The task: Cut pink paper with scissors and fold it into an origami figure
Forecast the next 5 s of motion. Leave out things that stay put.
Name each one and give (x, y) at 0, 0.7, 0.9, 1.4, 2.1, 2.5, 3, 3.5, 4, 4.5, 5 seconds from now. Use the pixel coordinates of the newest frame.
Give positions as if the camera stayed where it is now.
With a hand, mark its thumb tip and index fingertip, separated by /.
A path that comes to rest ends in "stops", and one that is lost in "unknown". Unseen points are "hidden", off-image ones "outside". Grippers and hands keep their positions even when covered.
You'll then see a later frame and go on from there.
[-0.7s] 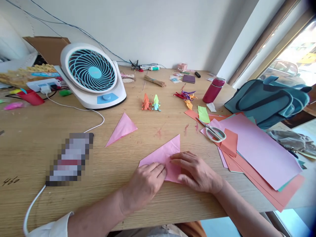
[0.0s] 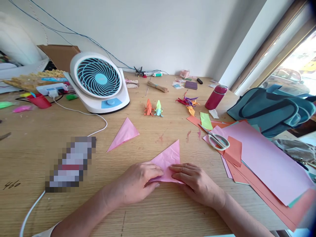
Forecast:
pink folded paper sheet: (166, 163) (167, 165) (169, 165) (168, 168) (168, 164) (168, 162) (168, 161) (169, 161) (175, 159) stops
left hand: (157, 182)/(166, 178) (146, 176)/(150, 179) (146, 172)/(150, 177) (141, 176)/(140, 179) (144, 174)/(147, 174) (149, 162)/(144, 165) (149, 160)/(145, 163) (153, 157)/(158, 151) (175, 166)/(181, 156) (174, 164)/(178, 156) (174, 164)/(175, 158)
right hand: (179, 181)/(171, 179) (182, 178)/(176, 180) (181, 181)/(177, 182) (189, 183)/(180, 185) (182, 181)/(179, 183) (181, 167)/(182, 173) (180, 163)/(183, 165) (180, 162)/(176, 159) (180, 164)/(176, 159) (183, 161)/(180, 157) (183, 162)/(180, 159)

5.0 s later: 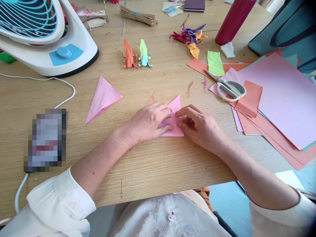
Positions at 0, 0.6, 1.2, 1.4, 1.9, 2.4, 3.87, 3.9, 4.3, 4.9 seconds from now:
pink folded paper sheet: (172, 122) (172, 123) (169, 122) (169, 122) (169, 123) (170, 123) (169, 123) (168, 123) (160, 125) (161, 125)
left hand: (169, 126)/(170, 120) (169, 126)/(170, 121) (172, 126)/(174, 117) (172, 126)/(175, 117) (174, 133)/(177, 117) (170, 132)/(177, 118) (167, 126)/(174, 120) (165, 125)/(173, 119) (141, 127)/(139, 129) (136, 130)/(142, 129)
right hand: (181, 122)/(176, 120) (183, 123)/(174, 123) (178, 130)/(173, 125) (177, 131)/(173, 126) (175, 132)/(172, 126) (183, 131)/(173, 127) (184, 133)/(171, 136) (184, 133)/(171, 136) (183, 135)/(168, 135) (184, 134)/(166, 135)

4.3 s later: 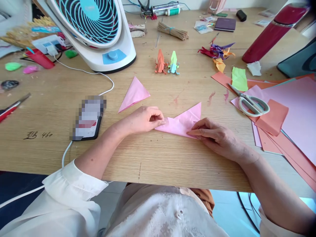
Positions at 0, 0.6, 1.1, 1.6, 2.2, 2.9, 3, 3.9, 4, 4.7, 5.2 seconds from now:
left hand: (165, 122)/(162, 124) (160, 124)/(165, 124) (162, 120)/(163, 116) (161, 120)/(162, 121) (160, 120)/(163, 122) (160, 118)/(164, 121) (158, 119)/(165, 122) (160, 138)/(175, 135) stops
right hand: (201, 137)/(187, 134) (202, 137)/(185, 134) (203, 137)/(184, 134) (202, 138)/(182, 135) (202, 137)/(182, 132) (201, 138)/(181, 135) (201, 138)/(180, 135) (200, 127)/(191, 119) (195, 124)/(192, 119) (190, 122)/(194, 124) (190, 122)/(194, 123)

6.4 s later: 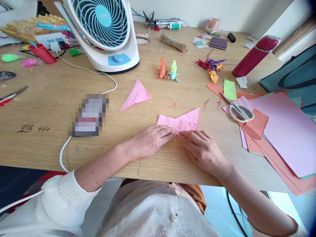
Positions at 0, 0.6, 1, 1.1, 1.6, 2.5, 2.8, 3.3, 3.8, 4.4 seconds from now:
pink folded paper sheet: (182, 124) (181, 124) (180, 123) (180, 124) (178, 123) (175, 122) (174, 122) (175, 122) (178, 122) (182, 123)
left hand: (166, 141)/(180, 135) (154, 123)/(162, 124) (153, 123)/(159, 124) (151, 122)/(158, 122) (158, 123)/(160, 120) (153, 124)/(159, 119) (153, 122)/(159, 119) (152, 122)/(159, 119) (160, 132)/(171, 132) (161, 134)/(175, 134)
right hand: (186, 142)/(179, 138) (184, 145)/(176, 137) (180, 144)/(174, 136) (179, 144)/(173, 136) (178, 142)/(169, 136) (174, 137)/(164, 134) (172, 137)/(164, 133) (166, 136)/(159, 129) (184, 132)/(175, 133) (195, 138)/(179, 136)

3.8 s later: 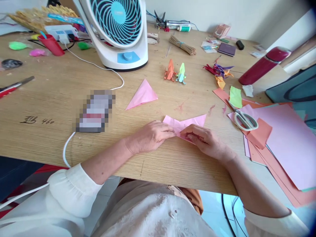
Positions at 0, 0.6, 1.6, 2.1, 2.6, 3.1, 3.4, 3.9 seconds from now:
pink folded paper sheet: (185, 126) (188, 127) (189, 130) stops
left hand: (166, 134)/(177, 135) (167, 136)/(180, 137) (167, 138)/(179, 138) (168, 138)/(179, 139) (151, 129)/(162, 130) (171, 132)/(180, 126) (171, 124)/(173, 126) (172, 124)/(177, 121)
right hand: (190, 136)/(181, 136) (200, 143)/(184, 140) (220, 152)/(203, 148) (202, 150)/(190, 143) (212, 156)/(202, 152) (197, 131)/(196, 125) (194, 139)/(193, 126) (198, 135)/(191, 133)

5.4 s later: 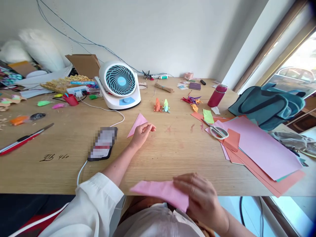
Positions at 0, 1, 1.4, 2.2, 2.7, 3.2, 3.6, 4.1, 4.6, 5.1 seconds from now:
pink folded paper sheet: (165, 193) (168, 138) (168, 137) (162, 135) (159, 141) (163, 152) (165, 155) (169, 152) (172, 151) (172, 152)
left hand: (153, 124)/(155, 129) (159, 128)/(158, 132) (155, 125)/(156, 125) (161, 130)/(158, 132) (161, 131)/(154, 138) (162, 130)/(162, 130) (157, 132)/(166, 127) (162, 130)/(167, 130) (165, 131)/(167, 131) (166, 132)/(166, 132)
right hand: (185, 186)/(173, 180) (176, 135)/(172, 136) (177, 134)/(172, 136) (170, 139)/(170, 147) (168, 140)/(170, 150) (169, 142)/(171, 150) (170, 144)/(173, 151) (173, 142)/(174, 148) (175, 142)/(177, 147) (176, 143)/(176, 148)

